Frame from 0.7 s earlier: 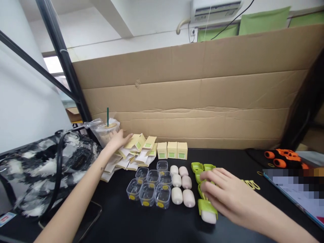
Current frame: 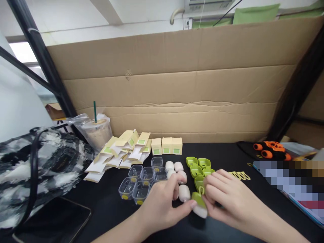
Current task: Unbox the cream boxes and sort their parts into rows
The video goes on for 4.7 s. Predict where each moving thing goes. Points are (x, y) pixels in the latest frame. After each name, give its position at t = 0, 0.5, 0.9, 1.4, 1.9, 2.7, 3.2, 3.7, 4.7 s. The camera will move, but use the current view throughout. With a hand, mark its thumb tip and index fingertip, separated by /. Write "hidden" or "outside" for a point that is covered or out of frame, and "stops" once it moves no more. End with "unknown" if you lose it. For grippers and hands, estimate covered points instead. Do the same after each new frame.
green plastic cap: (198, 200) (197, 214) (188, 200) (200, 212) (192, 210) (211, 174) (211, 181) (205, 183) (190, 188)
white egg-shaped piece: (200, 211) (187, 207) (181, 189) (191, 211) (190, 221) (168, 173) (169, 157) (168, 158) (166, 160)
yellow loop strap: (201, 190) (208, 220) (201, 196) hidden hidden hidden hidden hidden (199, 185)
left hand: (195, 203)/(187, 187) (203, 227)/(194, 195) (185, 183)/(194, 183) (205, 229)/(199, 199) (201, 233)/(187, 195) (177, 182)/(173, 161) (173, 155)/(171, 152) (180, 156)/(179, 157) (195, 195)/(191, 190)
right hand: (206, 193)/(208, 203) (207, 225)/(195, 211) (199, 207)/(186, 189) (197, 224)/(185, 200) (201, 222)/(183, 198) (208, 185)/(211, 169) (206, 189)/(208, 172) (203, 193)/(207, 169) (202, 195)/(197, 178)

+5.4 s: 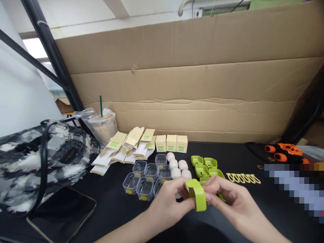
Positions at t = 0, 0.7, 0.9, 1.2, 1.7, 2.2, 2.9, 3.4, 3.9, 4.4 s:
green plastic cap: (197, 194) (208, 152) (196, 151) stops
yellow loop strap: (191, 192) (201, 200) (203, 202) (202, 201) (209, 210) (269, 175) hidden hidden (262, 181) (262, 181)
cream box with green label: (182, 144) (182, 144) (182, 144) (182, 144) (182, 144) (182, 144) (182, 144) (186, 139) (199, 179) (188, 172)
left hand: (201, 199)/(198, 196) (197, 203)/(195, 200) (200, 207)/(199, 204) (201, 206)/(198, 203) (213, 215)/(205, 210) (220, 231)/(215, 213) (217, 238)/(217, 225) (206, 205)/(209, 207) (206, 199)/(198, 162) (191, 183)/(188, 156)
right hand: (204, 193)/(205, 199) (206, 155)/(213, 159) (195, 149)/(197, 147) (194, 151)/(195, 149) (209, 220)/(202, 214) (252, 166)/(256, 167) (194, 144)/(192, 139) (184, 141)/(183, 131) (205, 189)/(201, 164) (213, 189)/(210, 173)

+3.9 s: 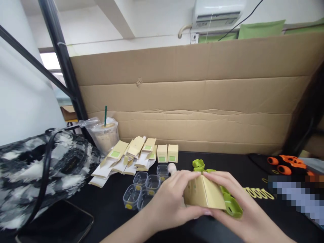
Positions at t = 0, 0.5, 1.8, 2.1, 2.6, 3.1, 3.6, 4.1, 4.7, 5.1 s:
cream box with green label: (204, 192) (191, 184) (187, 169) (187, 171) (192, 176) (154, 141) (134, 135) (146, 142) (188, 176) (190, 181)
green plastic cap: hidden hidden (201, 190) (208, 188) (223, 189) (206, 164) (187, 161) (173, 159) (187, 173) (200, 185)
clear plastic cup: hidden hidden hidden (198, 180) (191, 161) (186, 145) (154, 167) (162, 169) stops
yellow loop strap: hidden hidden (211, 201) (222, 191) hidden hidden hidden (171, 160) hidden hidden
left hand: (211, 214)/(202, 174) (195, 196)/(192, 167) (186, 183)/(189, 190) (184, 183)/(191, 187) (189, 188)/(196, 194) (152, 150)/(152, 145) (135, 143)/(122, 134) (151, 148)/(137, 138) (189, 177)/(182, 173) (185, 172)/(188, 173)
right hand: (210, 204)/(204, 176) (218, 204)/(215, 186) (212, 202)/(213, 206) (221, 191)/(223, 196) (214, 191)/(202, 184) (189, 160)/(187, 161) (154, 171)/(153, 165) (162, 162)/(162, 159) (209, 198)/(199, 191) (215, 204)/(199, 205)

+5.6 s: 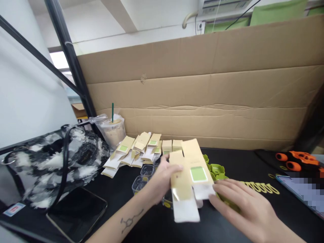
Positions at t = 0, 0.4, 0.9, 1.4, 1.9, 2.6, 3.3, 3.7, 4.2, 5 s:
cream box with green label: (188, 175) (126, 126) (132, 132) (134, 136) stops
green plastic cap: (228, 200) (223, 200) (218, 200) (220, 191) (217, 195) (210, 205) (210, 204) (217, 212) (249, 172) (222, 173)
white egg-shaped piece: hidden hidden hidden (219, 202) (209, 200) (205, 213) (208, 212) (207, 216) (194, 167) (191, 168)
yellow loop strap: hidden (228, 225) (224, 209) (225, 182) hidden hidden hidden (223, 203) (268, 176) (234, 174)
left hand: (184, 165)/(176, 153) (126, 121)/(123, 118) (136, 127)/(136, 122) (208, 179)/(217, 195) (205, 185)/(218, 216) (227, 229)/(215, 190) (229, 227)/(204, 175) (223, 239)/(213, 185) (202, 175)/(195, 163) (201, 157)/(199, 158)
right hand: (224, 199)/(210, 203) (224, 216)/(203, 216) (213, 197)/(209, 199) (223, 168)/(219, 185) (212, 203)/(208, 186) (227, 223)/(206, 208) (228, 227)/(198, 202) (229, 228)/(206, 203) (248, 171)/(241, 157) (222, 181)/(227, 164)

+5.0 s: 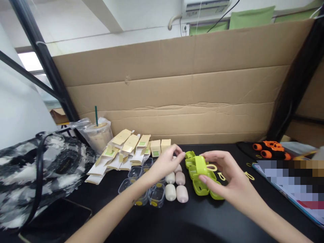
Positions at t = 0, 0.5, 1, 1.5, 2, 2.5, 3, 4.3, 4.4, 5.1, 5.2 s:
green plastic cap: (201, 167) (181, 178) (181, 182) (188, 185) (201, 155) (198, 156) stops
white egg-shaped piece: (178, 166) (174, 161) stops
yellow loop strap: (212, 167) (193, 177) (180, 175) (187, 186) (187, 186) (191, 189) (194, 192) (211, 169) stops
cream box with green label: (166, 144) (166, 144) (166, 144) (166, 144) (166, 144) (166, 144) (166, 144) (166, 144) (166, 144) (183, 156) (187, 165)
left hand: (185, 155)/(185, 155) (191, 180)/(192, 180) (194, 189)/(191, 185) (190, 189)/(183, 188) (186, 190)/(183, 188) (187, 194)/(186, 192) (191, 197)/(188, 195) (210, 226)/(207, 214) (209, 226)/(208, 216) (180, 173)/(173, 148) (187, 183)/(175, 149)
right hand: (202, 175)/(206, 159) (194, 178)/(193, 175) (191, 182)/(192, 186) (200, 190)/(193, 186) (198, 152)/(199, 149) unknown

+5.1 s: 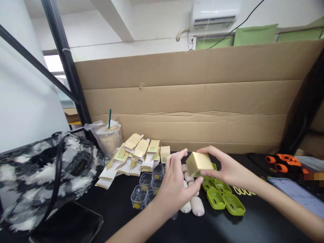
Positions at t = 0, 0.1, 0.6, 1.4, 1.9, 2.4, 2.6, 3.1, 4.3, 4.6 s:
cream box with green label: (199, 164) (206, 175) (200, 183) (197, 178) (193, 171) (188, 167) (175, 157) (198, 178) (200, 199) (207, 180)
green-capped clear case: hidden hidden hidden hidden (208, 181) (215, 187) (225, 215) (222, 221) stops
left hand: (199, 182)/(191, 155) (207, 194)/(194, 156) (197, 193)/(197, 168) (196, 191)/(202, 193) (191, 185)/(198, 189) (182, 176)/(191, 176) (176, 166)/(172, 153) (196, 174)/(191, 171) (201, 181)/(189, 174) (216, 220)/(207, 179)
right hand: (200, 171)/(197, 154) (209, 183)/(204, 162) (218, 204)/(226, 199) (218, 195)/(210, 186) (223, 194)/(218, 195) (225, 193)/(231, 200) (231, 205)/(239, 212) (224, 195)/(208, 190) (229, 221)/(216, 226) (230, 198)/(216, 199)

